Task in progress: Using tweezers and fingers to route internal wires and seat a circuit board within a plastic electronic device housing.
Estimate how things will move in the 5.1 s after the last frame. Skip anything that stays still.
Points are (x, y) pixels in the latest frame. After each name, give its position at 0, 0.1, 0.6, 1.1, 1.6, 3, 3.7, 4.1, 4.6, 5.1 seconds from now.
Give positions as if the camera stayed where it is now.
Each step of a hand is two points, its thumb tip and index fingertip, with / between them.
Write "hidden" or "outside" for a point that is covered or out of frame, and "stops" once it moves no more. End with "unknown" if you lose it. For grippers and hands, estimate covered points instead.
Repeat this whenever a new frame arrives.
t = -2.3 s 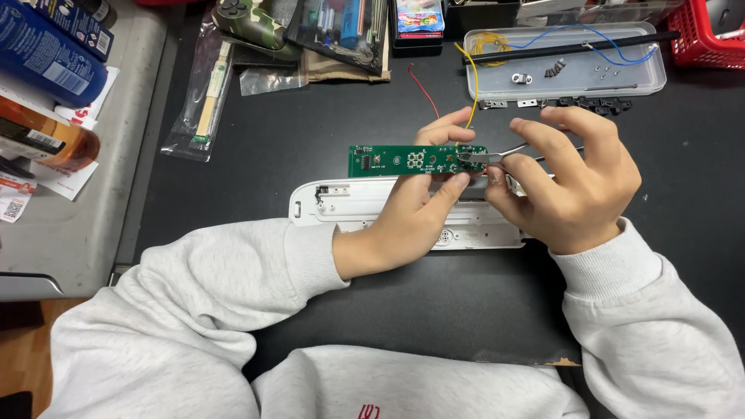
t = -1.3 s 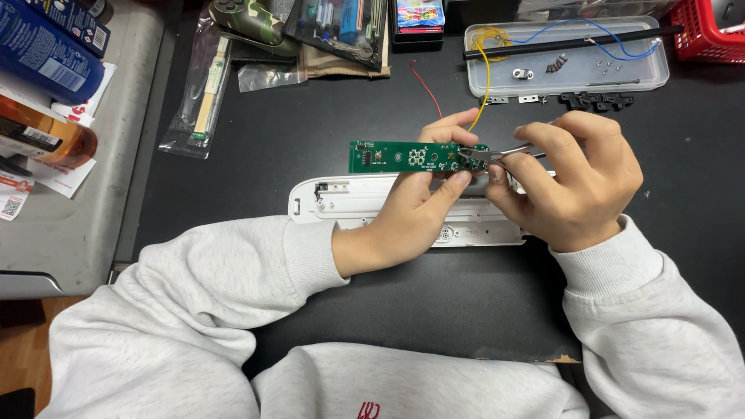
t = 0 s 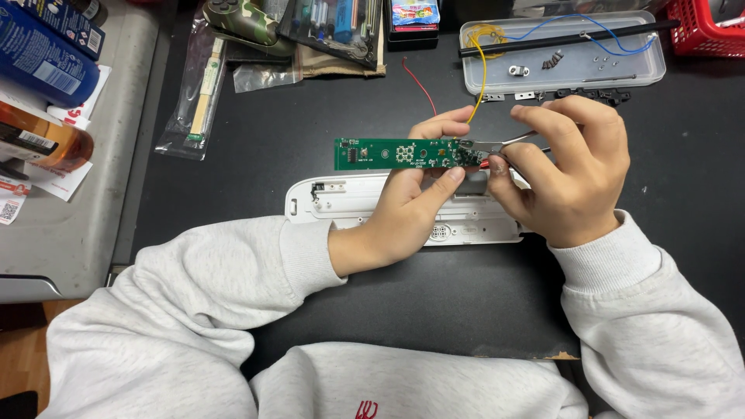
green circuit board with wires: (405, 154) (405, 153) (409, 157) (412, 160) (411, 158) (417, 164) (415, 162) (415, 162) (412, 158) (411, 157)
right hand: (499, 146)/(513, 154) (499, 148)/(513, 156) (500, 146)/(513, 157) (498, 144)/(510, 156) (492, 151)/(511, 159) (500, 153)/(519, 165) (495, 152)/(518, 168) (497, 154)/(520, 167) (492, 154)/(519, 171) (479, 156)/(519, 167)

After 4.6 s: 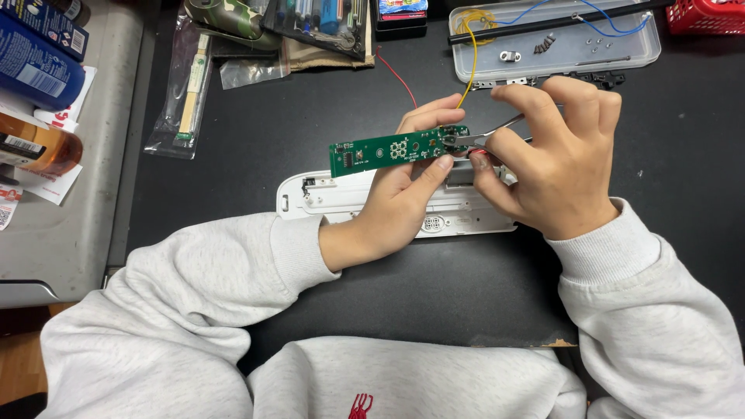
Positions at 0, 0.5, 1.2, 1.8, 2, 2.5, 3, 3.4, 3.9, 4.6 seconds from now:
metal plier-style tweezers: (484, 139) (485, 139) (485, 140) (484, 146) (493, 154) (492, 141) stops
right hand: (482, 142)/(509, 158) (467, 144)/(509, 155) (471, 143)/(507, 157) (479, 152)/(503, 151) (495, 174)/(516, 162) (490, 151)/(508, 149) (482, 150)/(502, 147) (480, 148)/(502, 144) (478, 148)/(504, 151) (485, 145)/(503, 144)

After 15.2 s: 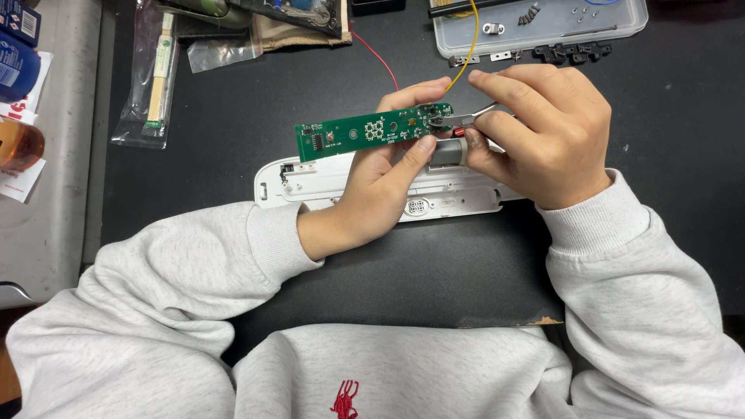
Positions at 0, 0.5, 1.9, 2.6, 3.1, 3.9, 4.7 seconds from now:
green circuit board with wires: (375, 130) (374, 130) (391, 142) (392, 142) (395, 140) (388, 145) (397, 152)
right hand: (469, 116)/(489, 126) (466, 116)/(489, 129) (482, 110)/(503, 128) (485, 113)/(497, 130) (481, 110)/(494, 128) (484, 112)/(492, 126) (490, 112)/(500, 128)

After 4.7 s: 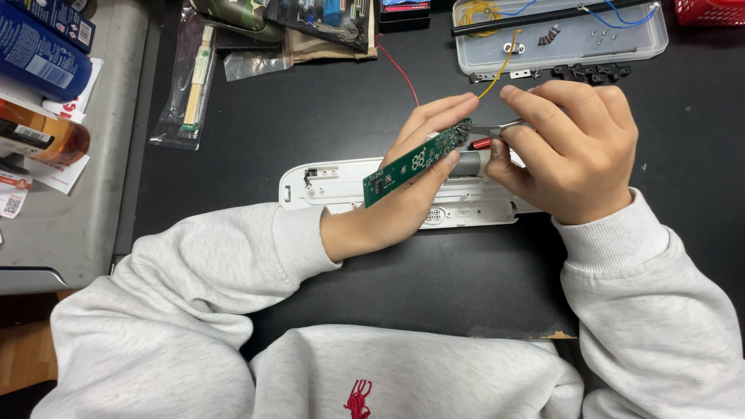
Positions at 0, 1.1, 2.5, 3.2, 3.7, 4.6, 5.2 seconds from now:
green circuit board with wires: (418, 161) (419, 162) (417, 161) (417, 160) (414, 158) (414, 129) (413, 130)
right hand: (509, 126)/(517, 143) (499, 131)/(516, 143) (503, 128)/(516, 142) (500, 127)/(517, 142) (501, 126)/(512, 138) (488, 144)/(514, 135) (493, 139)/(514, 132)

